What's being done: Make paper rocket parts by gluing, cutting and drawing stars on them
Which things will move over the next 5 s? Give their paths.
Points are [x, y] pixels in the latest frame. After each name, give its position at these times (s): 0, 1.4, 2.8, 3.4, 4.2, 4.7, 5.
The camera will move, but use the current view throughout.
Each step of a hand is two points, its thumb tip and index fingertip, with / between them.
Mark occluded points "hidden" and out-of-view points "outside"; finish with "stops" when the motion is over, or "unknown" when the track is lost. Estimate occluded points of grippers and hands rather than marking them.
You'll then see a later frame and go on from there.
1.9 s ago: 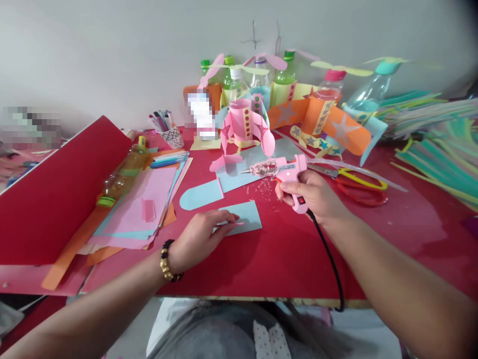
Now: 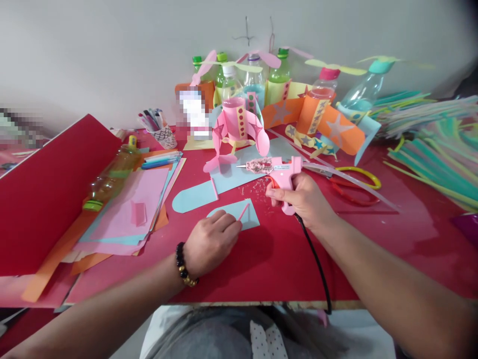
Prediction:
pink hot glue gun with glue stick: [281, 173] [279, 175] [277, 177] [276, 177] [278, 178] [274, 186] [270, 189]
blue rounded paper fin: [233, 214] [233, 232] [234, 229] [229, 230] [220, 215] stops
short pink straw piece: [243, 212] [241, 241] [248, 228] [248, 228] [240, 214] stops
left hand: [236, 229]/[240, 231] [238, 255]/[245, 246] [250, 244]/[250, 231] [241, 251]/[253, 233] [231, 241]/[246, 218] [231, 240]/[245, 218] unknown
right hand: [268, 190]/[272, 190] [267, 189]/[272, 191] [266, 192]/[273, 193] [266, 192]/[271, 194] [269, 194]/[277, 195] [270, 205]/[279, 201] [267, 208]/[271, 202]

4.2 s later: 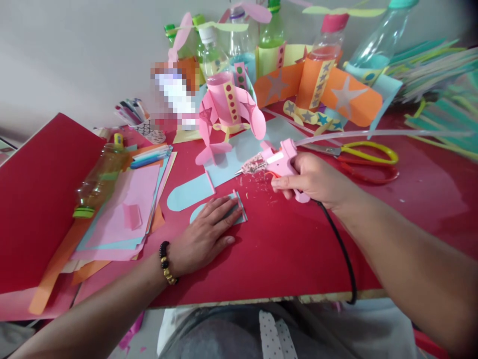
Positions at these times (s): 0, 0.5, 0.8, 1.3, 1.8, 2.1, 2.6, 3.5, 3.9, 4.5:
pink hot glue gun with glue stick: [278, 164] [274, 172] [270, 177] [270, 175] [270, 176] [269, 175] [268, 174] [269, 177] stops
right hand: [269, 183]/[278, 183] [272, 195]/[282, 189] [269, 199]/[273, 191] [269, 197]/[271, 189] [268, 196]/[274, 189] [267, 195]/[272, 188] [266, 196]/[274, 191] [265, 198]/[269, 188] [266, 196]/[265, 185] unknown

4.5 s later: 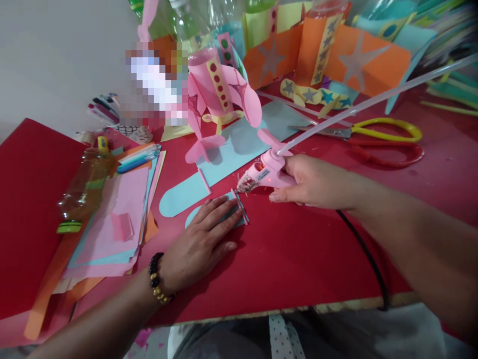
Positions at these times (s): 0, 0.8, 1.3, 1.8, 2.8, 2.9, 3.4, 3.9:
pink hot glue gun with glue stick: [268, 172] [267, 174] [267, 173] [266, 173] [272, 183] [272, 184] [274, 191] [275, 190]

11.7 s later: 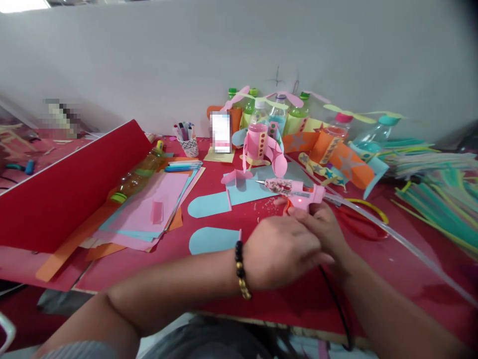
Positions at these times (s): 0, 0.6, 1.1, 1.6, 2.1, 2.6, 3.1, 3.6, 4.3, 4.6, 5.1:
pink hot glue gun with glue stick: [300, 196] [290, 194] [276, 190] stops
left hand: [325, 249]/[308, 245] [297, 216]/[291, 219] [276, 200]/[277, 222] [280, 202]/[278, 223] [277, 202]/[280, 221] [278, 201]/[277, 205] [286, 207]/[272, 190] [287, 207]/[276, 197] [288, 208]/[277, 200] [286, 209]/[276, 199] [284, 211]/[276, 200]
right hand: [289, 206]/[283, 205] [290, 203]/[280, 214] [302, 200]/[298, 196] [303, 200]/[296, 199] [301, 203]/[300, 199] [304, 200]/[302, 202] [302, 200]/[301, 203] [303, 200]/[300, 203] [305, 199]/[300, 203] [305, 199]/[299, 204] [305, 197]/[304, 212]

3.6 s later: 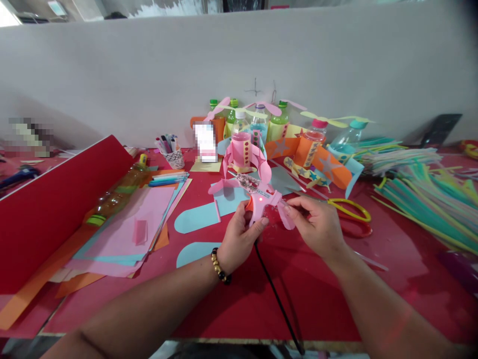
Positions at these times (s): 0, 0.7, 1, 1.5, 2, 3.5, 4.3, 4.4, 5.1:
left hand: [272, 216]/[261, 207] [272, 217]/[262, 209] [271, 218]/[262, 209] [270, 220]/[262, 210] [272, 222]/[264, 214] [273, 224]/[262, 209] stops
right hand: [288, 207]/[285, 210] [289, 206]/[285, 210] [290, 206]/[285, 211] [288, 204]/[290, 219] [289, 204]/[286, 217] [287, 211]/[288, 214] [290, 212]/[290, 216] [290, 212]/[291, 215] [286, 212]/[287, 213]

